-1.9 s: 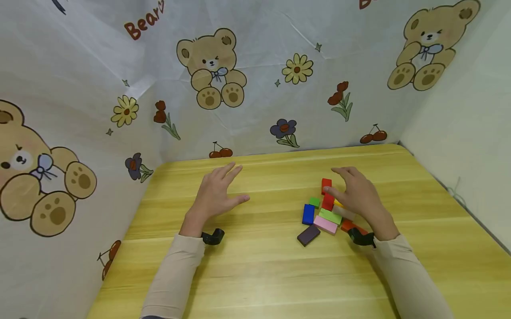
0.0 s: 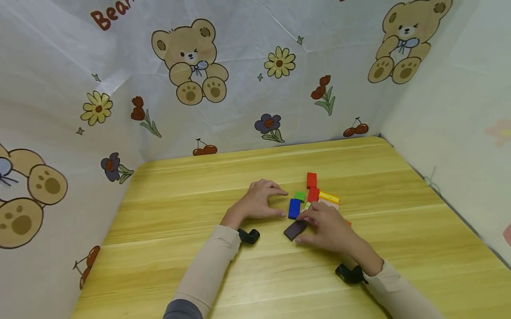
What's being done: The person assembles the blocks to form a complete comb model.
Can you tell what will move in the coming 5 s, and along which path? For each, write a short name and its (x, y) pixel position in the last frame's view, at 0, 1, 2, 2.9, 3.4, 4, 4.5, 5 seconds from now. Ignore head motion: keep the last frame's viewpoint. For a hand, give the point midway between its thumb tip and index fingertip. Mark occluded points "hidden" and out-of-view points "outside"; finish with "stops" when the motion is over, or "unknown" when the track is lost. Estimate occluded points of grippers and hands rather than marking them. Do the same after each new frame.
blue block: (295, 208) (295, 210) (287, 204) (247, 189) (229, 185) (222, 184) stops
dark purple block: (295, 229) (295, 230) (294, 228) (254, 207) (237, 203) (226, 201) (223, 199) (223, 198)
left hand: (291, 206) (295, 211) (287, 205) (247, 193) (230, 188) (222, 185) stops
right hand: (301, 234) (298, 235) (299, 231) (258, 210) (241, 205) (230, 202) (227, 200) (226, 199)

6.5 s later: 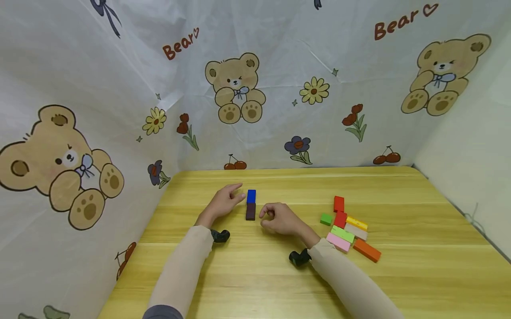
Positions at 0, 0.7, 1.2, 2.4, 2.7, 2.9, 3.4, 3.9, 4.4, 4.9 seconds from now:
left hand: (247, 189) (253, 195) (254, 204) (255, 205) unknown
right hand: (264, 223) (278, 233) (310, 215) (340, 223) (342, 220) (344, 219) (347, 219) (347, 220) (346, 218) (346, 216)

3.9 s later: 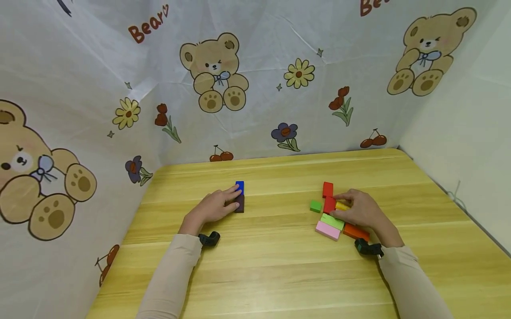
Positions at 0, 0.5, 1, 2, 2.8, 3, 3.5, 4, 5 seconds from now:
red block: (330, 205) (329, 204) (328, 201) (294, 195) (258, 203) (254, 205) (241, 217) stops
right hand: (336, 207) (335, 206) (334, 203) (301, 198) (263, 204) (258, 206) (246, 218) stops

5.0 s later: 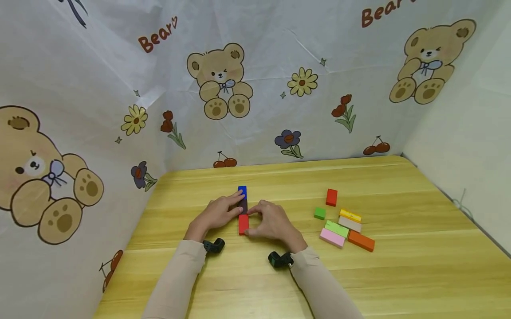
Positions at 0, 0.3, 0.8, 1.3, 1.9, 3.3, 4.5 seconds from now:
right hand: (249, 224) (248, 224) (255, 217) (272, 198) (309, 193) (325, 214) (318, 208)

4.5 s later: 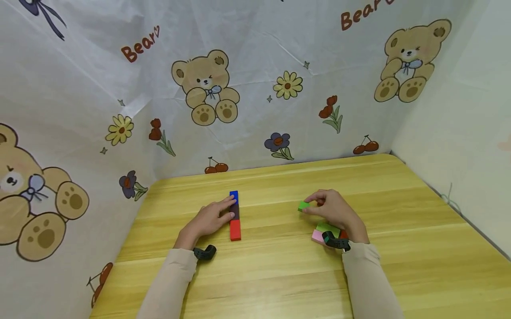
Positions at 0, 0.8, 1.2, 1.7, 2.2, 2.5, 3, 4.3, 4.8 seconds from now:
small green cube: (303, 206) (275, 207) (255, 221) (244, 234) (238, 242) stops
right hand: (307, 209) (279, 210) (258, 224) (246, 236) (241, 246) (239, 247) (239, 248) (247, 240) (264, 219)

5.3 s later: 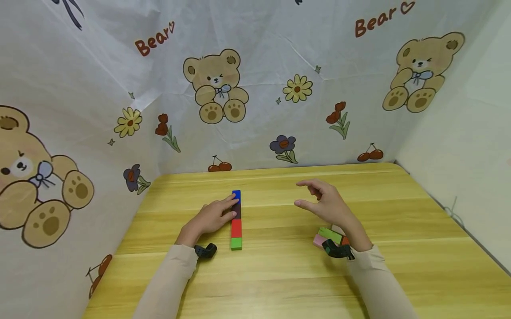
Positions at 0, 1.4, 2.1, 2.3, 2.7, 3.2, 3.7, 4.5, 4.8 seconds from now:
red block: (326, 203) (326, 203) (327, 203) (327, 203) (327, 204) (328, 198) (323, 185) (290, 187) (274, 199)
right hand: (299, 196) (328, 201) (329, 204) (329, 204) (329, 204) (331, 199) (327, 187) (294, 191) (278, 203)

